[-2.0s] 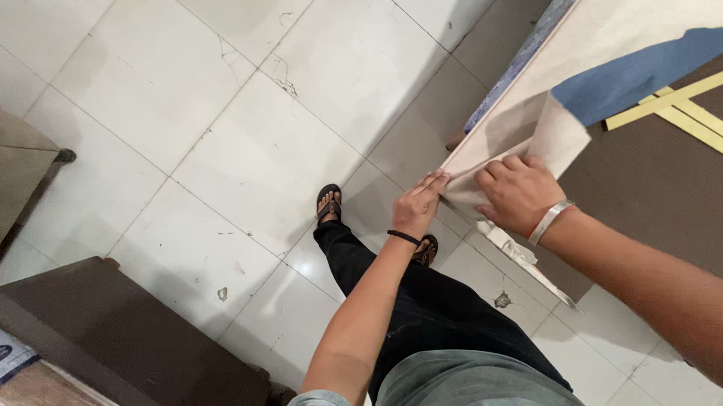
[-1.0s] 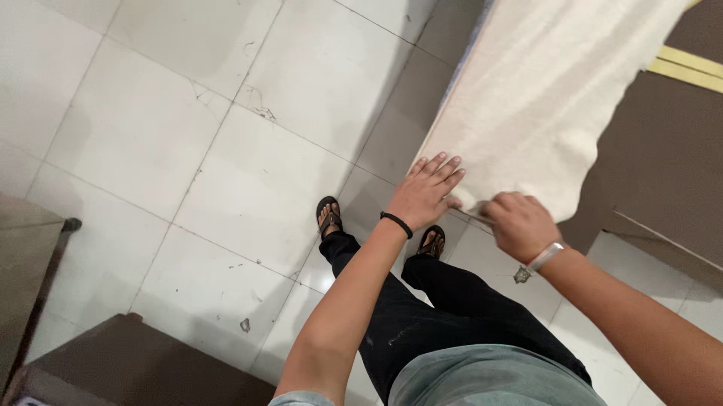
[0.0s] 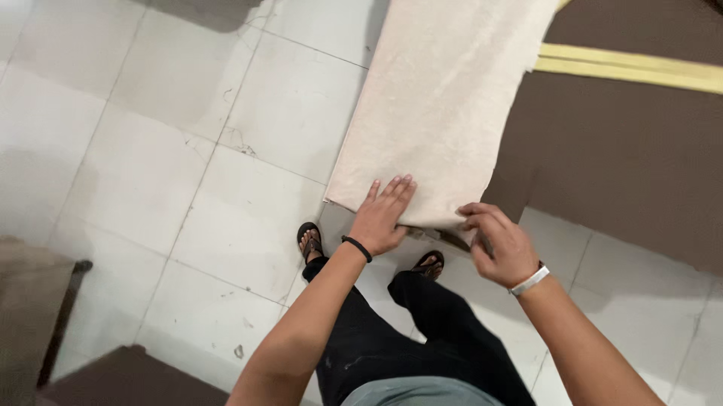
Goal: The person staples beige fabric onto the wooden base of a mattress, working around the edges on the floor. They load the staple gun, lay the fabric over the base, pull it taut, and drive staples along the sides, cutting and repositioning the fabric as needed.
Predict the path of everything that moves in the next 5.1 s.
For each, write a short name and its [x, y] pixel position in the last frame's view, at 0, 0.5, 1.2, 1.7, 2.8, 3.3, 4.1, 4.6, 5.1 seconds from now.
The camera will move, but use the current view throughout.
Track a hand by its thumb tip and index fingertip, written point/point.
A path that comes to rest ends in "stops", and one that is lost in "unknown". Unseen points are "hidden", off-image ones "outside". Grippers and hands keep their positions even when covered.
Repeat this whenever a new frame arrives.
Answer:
beige fabric panel: [441, 101] [443, 105] [444, 106] [441, 114] [458, 50] [458, 50] [433, 89] [419, 113] [432, 90]
metal staple gun: hidden hidden hidden hidden outside outside [478, 233] [469, 226] [479, 217]
left hand: [402, 228]/[416, 184] [400, 216]/[418, 191] [437, 233]/[447, 218] [412, 239]/[429, 222] [421, 251]/[414, 219] [411, 264]/[384, 245] [450, 236]/[418, 216] [470, 219]/[435, 200] [468, 221]/[434, 201]
right hand: [477, 237]/[469, 224] [457, 227]/[467, 229] [468, 237]/[454, 233] [471, 238]/[466, 241] [526, 167]/[523, 160] outside [502, 198]/[481, 196] [495, 196]/[477, 186] [512, 190]/[493, 184]

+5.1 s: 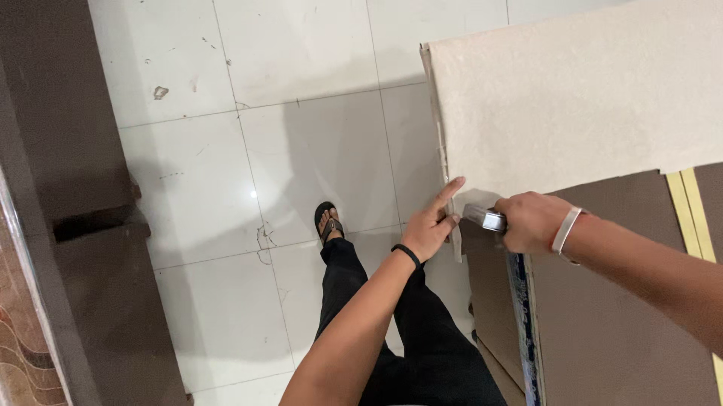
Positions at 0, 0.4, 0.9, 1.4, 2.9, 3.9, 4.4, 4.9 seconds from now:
beige fabric panel: [582, 101] [586, 109] [592, 128] [574, 111] [582, 127] [586, 146] [582, 157] [586, 159]
metal staple gun: [487, 218] [507, 227] [504, 70] [473, 32] [468, 59] [464, 87] [469, 112] [473, 125]
left hand: [459, 219]/[461, 177] [452, 220]/[444, 178] [454, 91]/[427, 93] [455, 83]/[442, 98] [465, 110]/[465, 104] [470, 141]/[458, 119] [471, 149]/[471, 136] [472, 177]/[467, 156]
right hand: [515, 236]/[505, 220] [521, 257]/[514, 231] [528, 119]/[518, 93] [508, 73]/[504, 70] [513, 91]/[514, 86] [501, 108]/[509, 99] [503, 128]/[506, 123] [509, 145]/[507, 142]

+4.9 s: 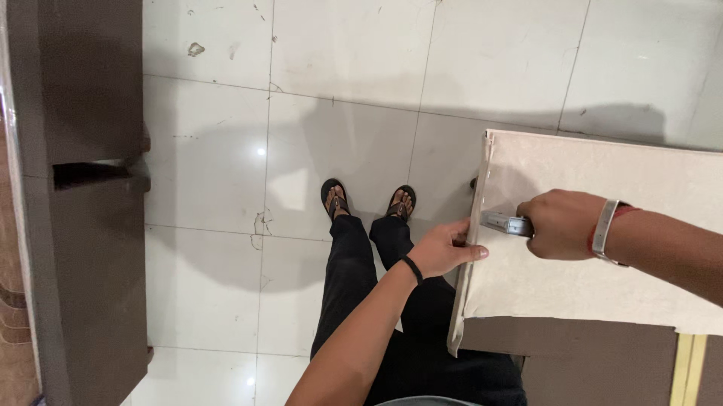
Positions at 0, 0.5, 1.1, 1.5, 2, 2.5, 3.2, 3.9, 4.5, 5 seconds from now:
beige fabric panel: [604, 271] [599, 250] [594, 186] [604, 179] [622, 188] [615, 197] [599, 200] [629, 210] [704, 243] [704, 243]
metal staple gun: [507, 224] [511, 206] [503, 244] [515, 249] [503, 238] [504, 264] [496, 289] [487, 313] [622, 357] [660, 382]
left hand: [486, 253]/[487, 225] [481, 250]/[483, 221] [477, 248]/[480, 226] [480, 241]/[481, 211] [480, 256]/[475, 222] [476, 257]/[471, 232] [458, 264]/[466, 234] [432, 270]/[453, 242] [444, 234]/[453, 229] [482, 193]/[501, 178]
right hand: [534, 241]/[533, 234] [522, 221]/[528, 212] [518, 247]/[522, 236] [533, 261]/[529, 240] [523, 237]/[531, 234] [519, 258]/[521, 246] [512, 280]/[514, 268] [499, 300]/[499, 281] [537, 315]/[584, 321] [527, 305]/[575, 320]

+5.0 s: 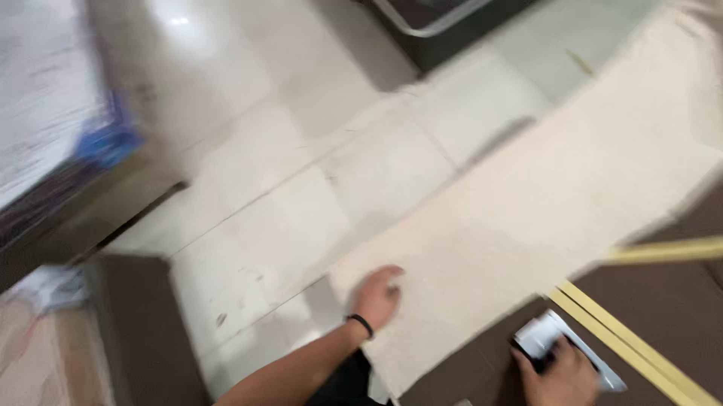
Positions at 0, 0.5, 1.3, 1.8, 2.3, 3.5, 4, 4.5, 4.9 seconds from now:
beige fabric panel: [554, 214] [554, 214] [554, 214] [554, 214] [554, 214] [571, 190] [572, 183] [596, 183] [597, 176]
yellow strip: [672, 250] [672, 250] [717, 282] [719, 350] outside stops
yellow strip: [644, 347] [644, 347] [644, 347] [644, 347] outside outside stops
yellow strip: [633, 356] [633, 356] [633, 356] [633, 356] outside outside stops
left hand: [395, 289]/[399, 271] [446, 226]/[446, 201] [480, 179]/[494, 157] [480, 177]/[493, 154] [479, 180]/[491, 157] [543, 305]/[572, 278] [549, 297]/[575, 263] [537, 247]/[561, 226] [596, 80]/[612, 62]
right hand: [515, 343]/[563, 327] [505, 349]/[547, 350] [613, 312]/[607, 282] [550, 343]/[577, 312] [570, 360]/[569, 351] [583, 286]/[585, 295] [564, 317]/[594, 321] [623, 250]/[635, 257] [626, 273]/[634, 280]

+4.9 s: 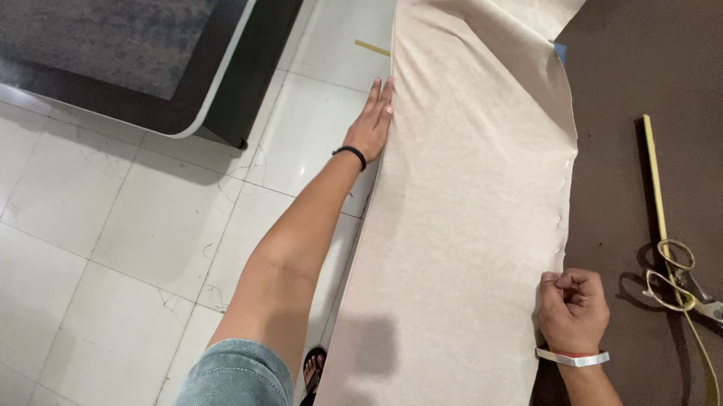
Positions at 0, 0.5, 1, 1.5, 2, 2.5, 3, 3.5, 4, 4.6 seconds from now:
beige fabric panel: [463, 226] [463, 220] [437, 262] stops
metal staple gun: outside outside outside outside outside outside [558, 338] [561, 238] [559, 291] [542, 357]
left hand: [392, 103]/[394, 74] [516, 289]/[530, 248] [520, 294]/[522, 241] [513, 280]/[517, 228] [509, 277]/[515, 224] [503, 273]/[505, 220] [517, 281]/[517, 228] [526, 290]/[527, 232] [527, 301]/[525, 238] [519, 275]/[530, 234]
right hand: [546, 275]/[558, 281] [545, 271]/[565, 280] [548, 391]/[571, 384] outside outside/[539, 397] outside [563, 380]/[568, 345] [574, 266]/[586, 254] [583, 323]/[591, 311] [571, 396]/[565, 368]

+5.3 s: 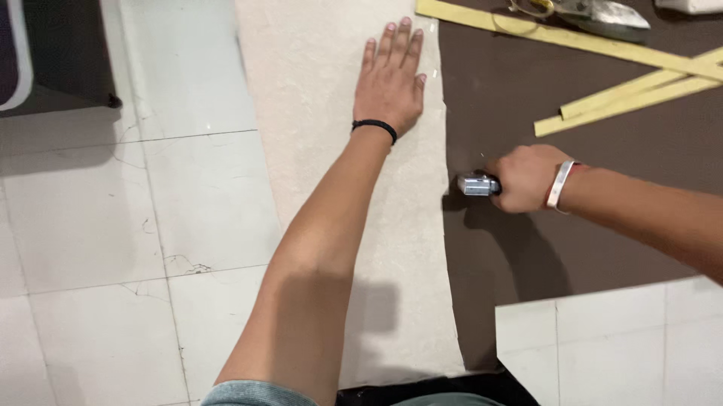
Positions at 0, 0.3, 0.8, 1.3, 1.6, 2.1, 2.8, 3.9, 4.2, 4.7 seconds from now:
metal staple gun: [477, 184] [462, 213] [459, 236] [461, 262] [471, 287] [467, 312] [480, 329] [378, 236] [389, 200] [371, 211]
left hand: [419, 75]/[416, 31] [422, 83]/[416, 41] [422, 262]/[410, 225] [448, 277]/[428, 229] [445, 300]/[429, 258] [438, 321]/[421, 274] [409, 344]/[410, 294] [283, 236]/[289, 217] [203, 175]/[210, 165] [205, 91]/[213, 84]
right hand: [505, 198]/[497, 186] [488, 227]/[482, 206] [486, 244]/[483, 231] [489, 271]/[488, 256] [496, 291]/[475, 270] [496, 318]/[484, 300] [506, 335]/[498, 320] [358, 254]/[391, 223] [359, 208]/[404, 191] [381, 1]/outside

